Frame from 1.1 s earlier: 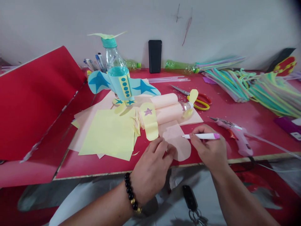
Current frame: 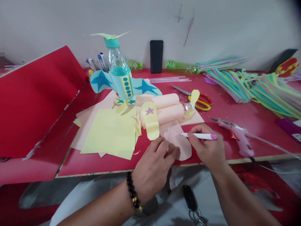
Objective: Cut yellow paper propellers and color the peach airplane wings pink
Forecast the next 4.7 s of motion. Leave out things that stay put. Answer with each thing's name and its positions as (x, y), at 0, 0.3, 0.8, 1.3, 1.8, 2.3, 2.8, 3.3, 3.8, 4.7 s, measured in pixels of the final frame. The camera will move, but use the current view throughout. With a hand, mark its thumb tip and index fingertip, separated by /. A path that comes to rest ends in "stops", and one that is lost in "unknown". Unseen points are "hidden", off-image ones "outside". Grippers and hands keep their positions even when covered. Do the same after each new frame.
white marker with pink end: (200, 136) (200, 135) (196, 141) (191, 148) (187, 144) (189, 142) (182, 138) (182, 139) (199, 142) (199, 134)
left hand: (170, 160)/(179, 151) (170, 160)/(178, 155) (170, 162)/(175, 158) (171, 163)/(174, 157) (171, 163)/(175, 156) (172, 164)/(176, 157) (172, 163)/(174, 154) (173, 163)/(176, 155) stops
right hand: (189, 133)/(192, 137) (189, 133)/(191, 137) (186, 138)/(189, 142) (180, 146)/(184, 150) (178, 142)/(180, 146) (179, 140)/(181, 143) (173, 138)/(176, 141) (174, 139)/(176, 142) (188, 141)/(192, 145) (189, 133)/(191, 136)

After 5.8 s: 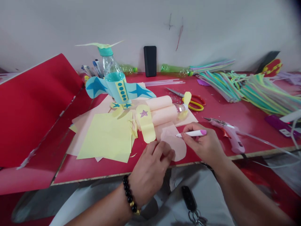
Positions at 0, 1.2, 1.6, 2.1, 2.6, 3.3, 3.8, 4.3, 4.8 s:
white marker with pink end: (192, 134) (185, 135) (184, 136) (184, 140) (184, 138) (185, 143) (185, 147) (184, 134) (184, 135)
right hand: (183, 134)/(185, 136) (176, 135)/(177, 136) (176, 136)/(177, 137) (174, 140)/(175, 143) (176, 140)/(177, 141) (177, 144)/(177, 147) (176, 149)/(177, 152) (177, 135)/(176, 133) (177, 134)/(177, 135)

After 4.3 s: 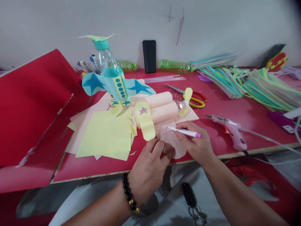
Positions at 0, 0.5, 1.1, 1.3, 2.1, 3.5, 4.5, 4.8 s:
white marker with pink end: (185, 132) (185, 132) (185, 138) (186, 136) (187, 144) (187, 133) (185, 131) (187, 132)
right hand: (177, 132)/(177, 131) (177, 132)/(177, 132) (177, 138)/(177, 141) (179, 137)/(178, 139) (177, 145)/(178, 148) (179, 134)/(178, 134) (178, 130)/(177, 131) (180, 131)/(179, 133)

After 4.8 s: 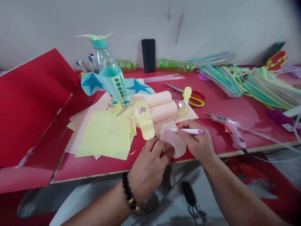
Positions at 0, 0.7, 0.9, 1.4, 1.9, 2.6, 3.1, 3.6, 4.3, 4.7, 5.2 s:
white marker with pink end: (187, 131) (184, 130) (189, 132) (185, 131) (187, 130) (188, 131) (189, 131) (194, 131) (190, 131) (196, 129) (193, 131)
right hand: (179, 130)/(178, 132) (178, 131)/(178, 133) (181, 130)/(180, 132) (179, 130)/(179, 132) (179, 129)/(179, 131) (182, 131)/(182, 134) (182, 130)/(181, 133) (187, 129)/(185, 132) (182, 129)/(181, 132) (188, 126)/(186, 129) (185, 129)/(184, 132)

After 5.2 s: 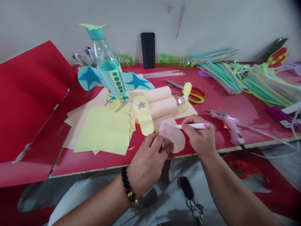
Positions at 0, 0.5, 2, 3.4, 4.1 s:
white marker with pink end: (192, 126) (191, 127) (186, 132) (192, 126) (194, 124)
right hand: (185, 124)/(183, 127) (184, 127)/(183, 130) (177, 132)/(177, 135) (184, 124)/(185, 126) (190, 123)/(189, 122)

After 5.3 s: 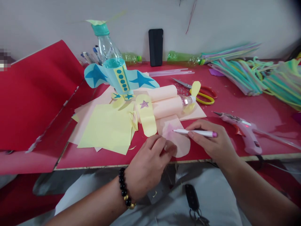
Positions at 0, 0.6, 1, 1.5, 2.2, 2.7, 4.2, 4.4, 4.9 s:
white marker with pink end: (196, 132) (195, 133) (198, 136) (198, 136) (198, 133) (201, 137) (204, 134) (202, 133) (205, 136)
left hand: (166, 157)/(174, 150) (164, 157)/(173, 151) (164, 158)/(173, 152) (163, 157)/(174, 151) (162, 158)/(173, 152) (163, 157)/(174, 152) (174, 161)/(184, 151) stops
right hand: (189, 133)/(188, 134) (190, 133)/(189, 134) (190, 134)/(190, 138) (190, 134)/(191, 138) (191, 132)/(191, 136) (194, 136)/(196, 141) (195, 132)/(195, 134) (194, 131)/(193, 133) (197, 135)/(197, 138)

